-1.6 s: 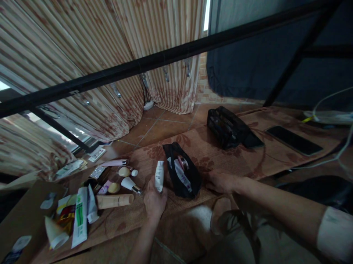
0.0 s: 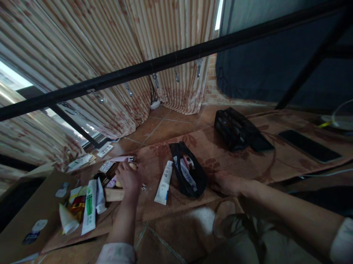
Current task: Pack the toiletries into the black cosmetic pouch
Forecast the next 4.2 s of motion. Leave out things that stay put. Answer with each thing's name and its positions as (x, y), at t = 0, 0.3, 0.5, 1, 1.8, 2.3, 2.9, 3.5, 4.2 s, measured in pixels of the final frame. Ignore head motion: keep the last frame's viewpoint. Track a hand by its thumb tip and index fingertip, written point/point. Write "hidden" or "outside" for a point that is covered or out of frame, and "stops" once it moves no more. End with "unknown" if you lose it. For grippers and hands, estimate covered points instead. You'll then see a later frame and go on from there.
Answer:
white tube with blue cap: (164, 183) (164, 183) (164, 183) (164, 183) (164, 183) (164, 183) (166, 180) (162, 172) (160, 173)
beige makeup sponge: (132, 166) (145, 165) (156, 163) (188, 158) hidden hidden hidden hidden hidden
left hand: (142, 165)/(130, 160) (137, 164)/(132, 166) (139, 162)/(136, 162) (190, 163)/(189, 151) (188, 180)/(194, 172) (187, 177)/(195, 170) (167, 191)/(165, 179) (165, 183)/(159, 174) (166, 180)/(161, 176)

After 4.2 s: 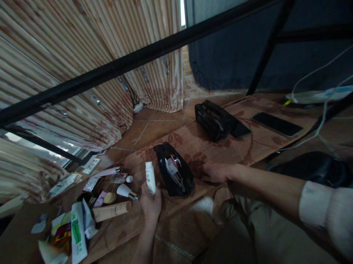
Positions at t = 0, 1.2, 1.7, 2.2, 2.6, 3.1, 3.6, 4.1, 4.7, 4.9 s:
left hand: (156, 184)/(151, 182) (160, 185)/(154, 183) (158, 185)/(155, 184) (157, 186)/(157, 189) (157, 186)/(157, 189) (158, 185)/(157, 187) (159, 189)/(157, 185) (159, 189)/(156, 184) stops

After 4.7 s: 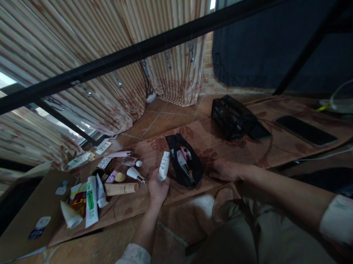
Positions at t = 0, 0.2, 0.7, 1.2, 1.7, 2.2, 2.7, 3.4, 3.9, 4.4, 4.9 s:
left hand: (166, 176)/(162, 170) (166, 176)/(162, 170) (166, 177)/(162, 170) (166, 176)/(161, 168) (166, 176)/(161, 169) (166, 175)/(160, 168) (165, 174)/(160, 169) (165, 173)/(162, 169) (164, 173)/(164, 169) (165, 175)/(161, 169) (163, 177)/(155, 166)

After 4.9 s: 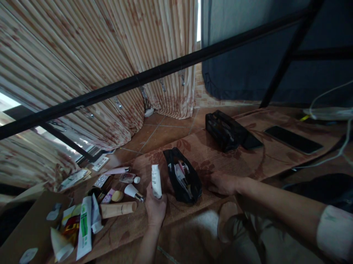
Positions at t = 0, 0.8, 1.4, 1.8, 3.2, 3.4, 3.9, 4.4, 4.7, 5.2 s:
white tube with blue cap: (156, 181) (154, 180) (151, 181) (141, 183) stops
left hand: (162, 193)/(154, 182) (160, 191)/(152, 182) (158, 191)/(152, 183) (150, 190)/(152, 188) (153, 188)/(155, 190) (153, 188)/(156, 191) (154, 188)/(155, 193) (155, 188)/(156, 195) (155, 189)/(156, 194) (154, 188)/(154, 191)

